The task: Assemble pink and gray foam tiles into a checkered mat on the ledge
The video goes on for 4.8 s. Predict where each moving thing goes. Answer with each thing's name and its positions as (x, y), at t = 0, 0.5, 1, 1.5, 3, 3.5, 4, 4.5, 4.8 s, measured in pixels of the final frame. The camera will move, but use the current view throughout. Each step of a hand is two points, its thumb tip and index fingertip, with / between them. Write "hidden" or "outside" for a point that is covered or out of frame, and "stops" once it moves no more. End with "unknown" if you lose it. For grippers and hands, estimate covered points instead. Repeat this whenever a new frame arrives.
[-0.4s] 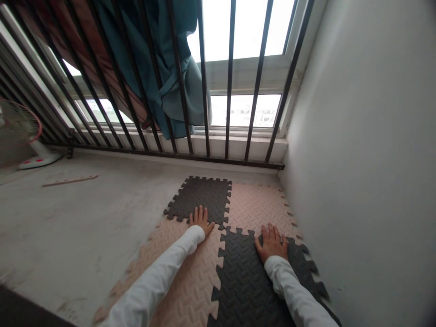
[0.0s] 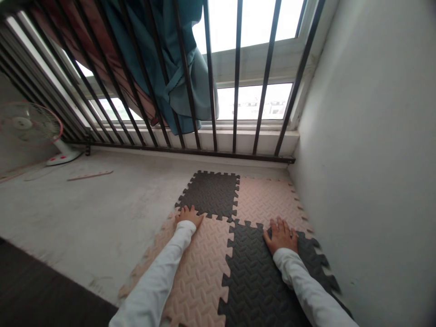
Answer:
left hand: (204, 215)/(193, 207) (223, 208)/(217, 196) (249, 201)/(241, 190) (246, 188)/(242, 184) (232, 223)/(236, 203) (204, 214)/(193, 203) (198, 250)/(192, 231) outside/(198, 324) outside/(198, 324)
right hand: (267, 231)/(272, 220) (266, 231)/(271, 220) (267, 231)/(271, 220) (267, 232)/(272, 221) (267, 231)/(272, 220) (267, 231)/(272, 220) (267, 231)/(272, 220) (267, 229)/(271, 218) (260, 242)/(264, 229)

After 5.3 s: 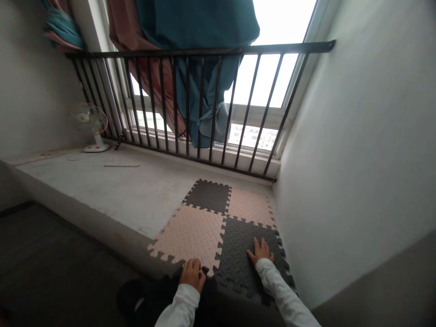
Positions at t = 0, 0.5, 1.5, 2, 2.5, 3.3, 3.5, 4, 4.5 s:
pink foam tile: (192, 236) (188, 239) (173, 195) (164, 170) (209, 196) (210, 196) (212, 195) (212, 177) (172, 208)
dark gray foam tile: (208, 196) (208, 196) (208, 196) (208, 196) hidden hidden hidden (207, 181) (166, 215)
left hand: (197, 269)/(201, 269) (191, 274)/(192, 278) unknown
right hand: (250, 250)/(255, 238) (249, 239)/(256, 231) (248, 237)/(253, 228) (248, 237)/(253, 228) unknown

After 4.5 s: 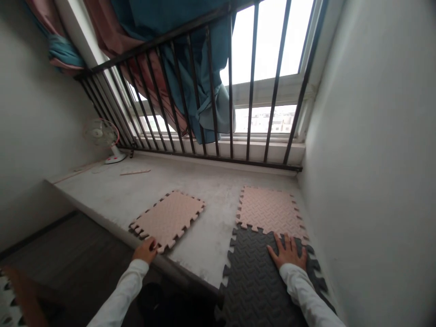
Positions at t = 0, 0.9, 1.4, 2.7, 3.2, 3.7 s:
pink foam tile: (170, 218) (163, 225) (157, 233) (157, 233) hidden hidden
pink foam tile: (270, 211) (270, 211) (270, 211) (161, 209) (162, 221) (165, 222)
left hand: (155, 247)/(155, 248) (158, 256)/(159, 259) (212, 235)/(214, 227) (128, 213)/(122, 208) (175, 250)/(174, 249) (166, 260)/(171, 254)
right hand: (269, 247)/(276, 234) (270, 246)/(276, 233) (273, 254)/(279, 240) (276, 256)/(285, 243) stops

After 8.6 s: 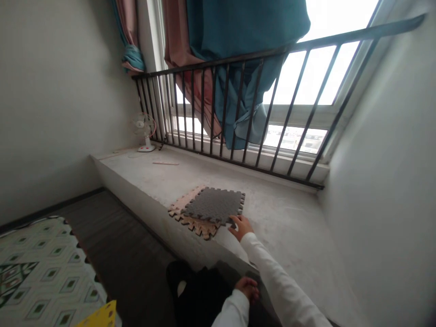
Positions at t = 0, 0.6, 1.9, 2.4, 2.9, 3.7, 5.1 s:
pink foam tile: (191, 205) (191, 205) (202, 206) (259, 236) (248, 230) (244, 227) (245, 224)
dark gray foam tile: (215, 204) (308, 261) stops
left hand: (253, 278)/(254, 279) (262, 298)/(260, 278) (212, 226)/(214, 226) (281, 278)/(287, 267) (272, 261)/(273, 256) (260, 258)/(262, 250) (269, 252)/(265, 238)
right hand: (229, 228)/(229, 217) outside/(324, 302) (316, 290)/(304, 258) unknown

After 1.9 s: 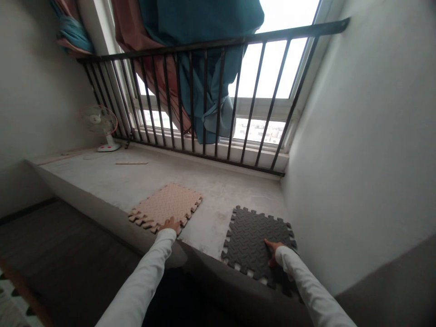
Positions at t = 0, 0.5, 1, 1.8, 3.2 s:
pink foam tile: (168, 205) (221, 228) (212, 224) (207, 221) (205, 219)
left hand: (176, 225)/(180, 224) (239, 264)/(246, 252) (234, 249)/(237, 243) (224, 248)/(227, 240) (233, 241)/(232, 228)

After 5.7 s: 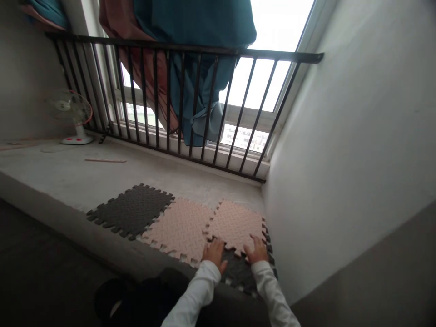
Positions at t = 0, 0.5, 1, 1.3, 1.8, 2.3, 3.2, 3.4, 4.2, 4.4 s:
pink foam tile: (236, 225) (235, 214) (243, 205) stops
left hand: (226, 265)/(224, 244) (204, 256)/(196, 240) stops
right hand: (246, 245)/(250, 234) (240, 238)/(240, 230) (247, 221)/(248, 217) (246, 220)/(247, 216) (229, 220)/(236, 214) (222, 219)/(230, 214) (221, 216)/(228, 211) (237, 217)/(249, 214) (241, 223)/(248, 218) (241, 223)/(248, 218)

